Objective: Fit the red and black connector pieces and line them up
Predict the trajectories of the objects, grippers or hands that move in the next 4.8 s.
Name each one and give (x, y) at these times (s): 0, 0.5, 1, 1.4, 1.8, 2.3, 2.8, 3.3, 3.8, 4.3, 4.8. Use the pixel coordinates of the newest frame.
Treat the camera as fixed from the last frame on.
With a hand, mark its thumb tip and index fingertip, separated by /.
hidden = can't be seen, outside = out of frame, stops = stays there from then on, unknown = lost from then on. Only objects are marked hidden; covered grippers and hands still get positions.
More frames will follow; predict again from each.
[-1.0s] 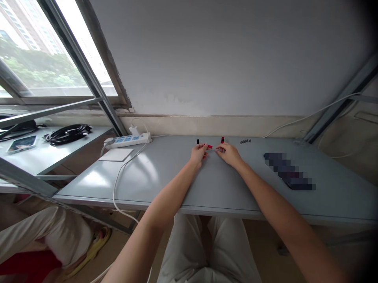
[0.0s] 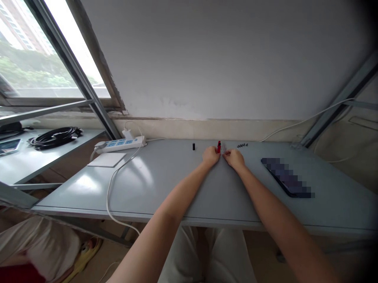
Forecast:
black connector piece: (194, 146) (194, 146) (198, 149) (202, 151) (207, 153) (209, 154) (208, 154) (213, 155) (219, 156) (219, 158) (215, 156)
left hand: (220, 154)/(219, 154) (220, 155)/(218, 154) (205, 144)/(204, 135) (195, 152)/(198, 149) (204, 152)/(208, 151) (206, 152)/(209, 152) (208, 152)/(208, 152) (217, 158)/(215, 157) (221, 160)/(219, 159) (219, 157)/(220, 155) (212, 155)/(211, 155)
right hand: (223, 155)/(225, 155) (223, 154)/(224, 154) (224, 155)/(225, 154) (225, 156)/(226, 158) (214, 150)/(212, 158) (212, 152)/(214, 158) (212, 157)/(211, 155) (227, 159)/(227, 159) (224, 160)/(226, 160) (224, 160)/(226, 160) (224, 157)/(223, 157)

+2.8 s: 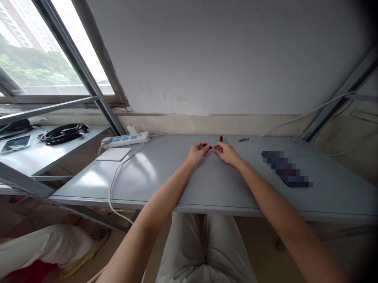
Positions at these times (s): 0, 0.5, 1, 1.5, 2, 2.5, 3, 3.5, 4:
black connector piece: (210, 147) (215, 148) (220, 150) (220, 151) (216, 149) (215, 148) (211, 145) (209, 144) (195, 142)
left hand: (210, 146)/(210, 146) (219, 152)/(216, 151) (223, 154)/(221, 153) (221, 150)/(222, 148) (214, 149)/(213, 149) (213, 147)/(212, 147) (209, 144)/(209, 146) (215, 147)/(214, 152) (197, 146)/(195, 146)
right hand: (214, 151)/(213, 149) (228, 152)/(229, 153) (226, 154)/(227, 154) (226, 153)/(227, 153) (226, 151)/(224, 151) (225, 153)/(223, 152) (220, 152)/(219, 149) (213, 151)/(213, 147) (216, 153)/(214, 152)

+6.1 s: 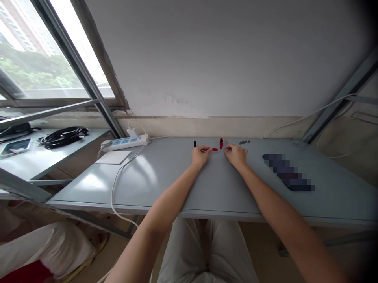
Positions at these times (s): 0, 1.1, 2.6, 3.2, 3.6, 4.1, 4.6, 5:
red connector piece: (214, 149) (215, 149) (204, 143) stops
red connector piece: (221, 146) (221, 146) (221, 146) (221, 146) (219, 147) (217, 148) (213, 153) (212, 150)
left hand: (212, 149)/(211, 150) (214, 150)/(212, 150) (203, 150)/(200, 149) (220, 160)/(222, 151) (222, 149)/(222, 142) (216, 150)/(216, 149) (212, 154)/(210, 153) (210, 152)/(208, 151)
right hand: (225, 150)/(225, 149) (221, 153)/(219, 151) (204, 148)/(205, 147) (228, 155)/(227, 152) (226, 156)/(225, 151) (224, 155)/(224, 150) (224, 154)/(223, 150) (223, 150)/(222, 150)

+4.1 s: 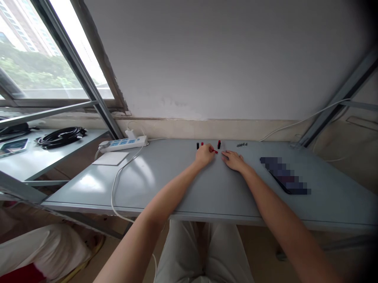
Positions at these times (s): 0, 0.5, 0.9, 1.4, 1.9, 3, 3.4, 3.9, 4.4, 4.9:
red connector piece: (215, 151) (211, 155) (210, 153) (209, 152) (211, 153) (206, 145) stops
black connector piece: (219, 146) (219, 146) (219, 146) (219, 146) (219, 146) (219, 146) (219, 146) (217, 149) (216, 152) (214, 155)
left hand: (214, 153)/(214, 152) (209, 156)/(208, 155) (208, 154)/(206, 153) (207, 153)/(206, 152) (210, 154)/(209, 153) (194, 148)/(197, 148) (207, 152)/(208, 150) (219, 154)/(218, 140) (217, 149)/(219, 148) (212, 156)/(210, 155)
right hand: (222, 157)/(222, 152) (222, 156)/(221, 152) (221, 153)/(220, 152) (221, 148)/(222, 150) (215, 153)/(215, 153) (206, 150)/(206, 149) (214, 152)/(214, 151) (226, 154)/(224, 151) (222, 154)/(221, 151) (220, 153)/(220, 149)

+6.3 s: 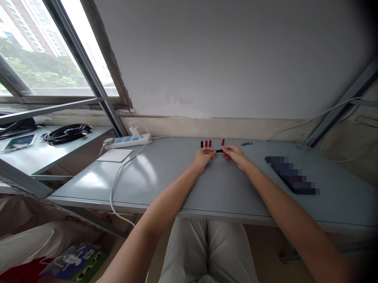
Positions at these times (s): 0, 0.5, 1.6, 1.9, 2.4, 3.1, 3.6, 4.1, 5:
black connector piece: (219, 151) (217, 152) (215, 143) stops
red connector piece: (223, 142) (223, 142) (223, 142) (223, 142) (223, 142) (220, 154) (218, 151) (218, 153) (223, 144)
right hand: (223, 148)/(222, 151) (219, 156)/(218, 153) (215, 149)/(218, 148) (227, 147)/(230, 146) (221, 146)/(223, 145) (218, 157)/(218, 158) (225, 156)/(224, 154) (226, 154)/(224, 152) (221, 150)/(221, 149)

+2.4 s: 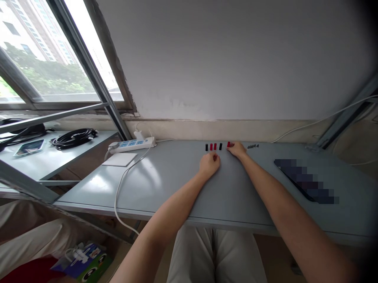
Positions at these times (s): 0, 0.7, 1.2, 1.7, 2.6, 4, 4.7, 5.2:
red connector piece: (229, 145) (226, 158) (224, 154) (224, 156) (229, 147) (225, 147) stops
left hand: (217, 158)/(219, 160) (223, 159)/(225, 156) (220, 154)/(221, 153) (222, 158)/(223, 156) (215, 158)/(216, 161) (224, 164)/(221, 158) unknown
right hand: (226, 148)/(229, 147) (224, 160)/(224, 161) (232, 160)/(230, 157) (232, 158)/(230, 155) (227, 153)/(227, 152) (229, 162)/(229, 155) stops

